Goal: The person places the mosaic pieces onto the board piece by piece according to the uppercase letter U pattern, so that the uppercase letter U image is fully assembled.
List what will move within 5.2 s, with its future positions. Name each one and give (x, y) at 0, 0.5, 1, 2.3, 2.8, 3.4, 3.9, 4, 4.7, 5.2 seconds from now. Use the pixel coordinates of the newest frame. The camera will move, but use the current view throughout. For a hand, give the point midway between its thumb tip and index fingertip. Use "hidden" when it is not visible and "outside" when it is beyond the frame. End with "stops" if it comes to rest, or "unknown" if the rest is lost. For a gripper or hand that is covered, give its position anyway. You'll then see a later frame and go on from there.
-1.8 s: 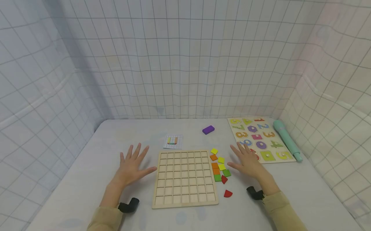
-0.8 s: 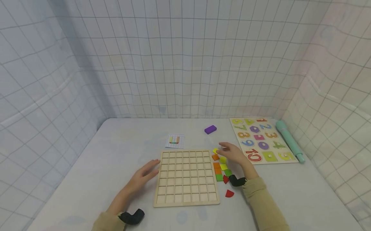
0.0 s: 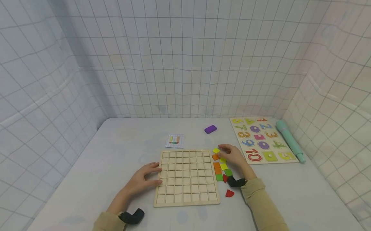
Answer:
yellow square tile: (216, 151) (216, 151) (216, 151) (216, 150) (216, 150) (216, 149) (217, 149) (217, 148) (198, 141) (176, 148)
right hand: (211, 150) (212, 150) (212, 150) (212, 150) (211, 150) (211, 149) (212, 149) (212, 149) (193, 142) (171, 148)

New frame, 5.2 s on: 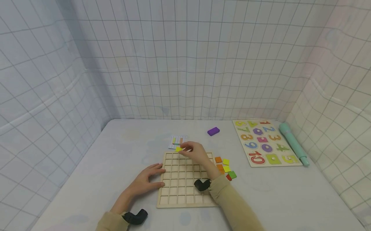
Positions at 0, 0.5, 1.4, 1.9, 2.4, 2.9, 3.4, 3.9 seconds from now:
yellow square tile: (179, 149) (174, 156) (175, 160) stops
right hand: (174, 149) (169, 156) (170, 160) (170, 161) (182, 154) (207, 148) (213, 151) (215, 152)

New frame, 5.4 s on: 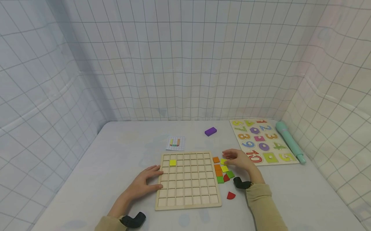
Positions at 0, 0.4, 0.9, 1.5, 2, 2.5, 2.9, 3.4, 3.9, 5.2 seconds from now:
yellow square tile: (224, 162) (224, 162) (224, 161) (223, 160) (222, 158) (216, 156) (204, 157) (183, 162) (173, 167) (172, 169)
right hand: (217, 157) (217, 158) (217, 158) (217, 159) (216, 157) (210, 155) (199, 156) (178, 160) (167, 166) (174, 165)

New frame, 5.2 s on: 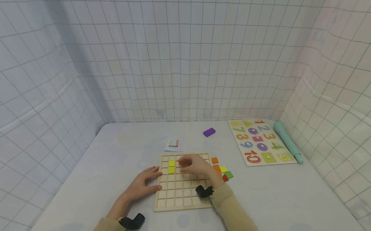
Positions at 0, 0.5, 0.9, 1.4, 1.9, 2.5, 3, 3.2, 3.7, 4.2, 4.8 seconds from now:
right hand: (173, 166) (198, 157) (207, 156) (213, 159) (213, 161) (214, 163) (214, 165) stops

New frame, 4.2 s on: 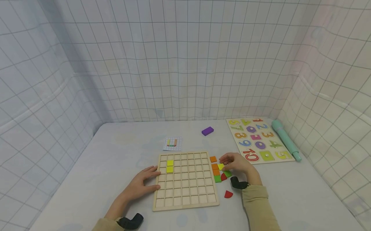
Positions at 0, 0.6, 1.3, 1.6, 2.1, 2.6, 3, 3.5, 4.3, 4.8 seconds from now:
yellow square tile: (221, 167) (221, 166) (222, 163) (215, 159) (192, 161) (174, 169) (169, 174) stops
right hand: (215, 165) (215, 165) (216, 162) (209, 159) (187, 161) (168, 169) (162, 173) (163, 175) (163, 175) (166, 172)

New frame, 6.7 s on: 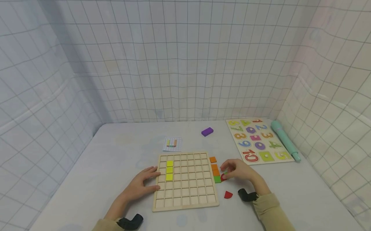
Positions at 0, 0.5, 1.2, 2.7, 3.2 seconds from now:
red quarter-circle tile: (223, 178) (223, 178) (223, 177) (221, 171) (209, 167)
right hand: (216, 173) (216, 175) (217, 176) (214, 172) (200, 169)

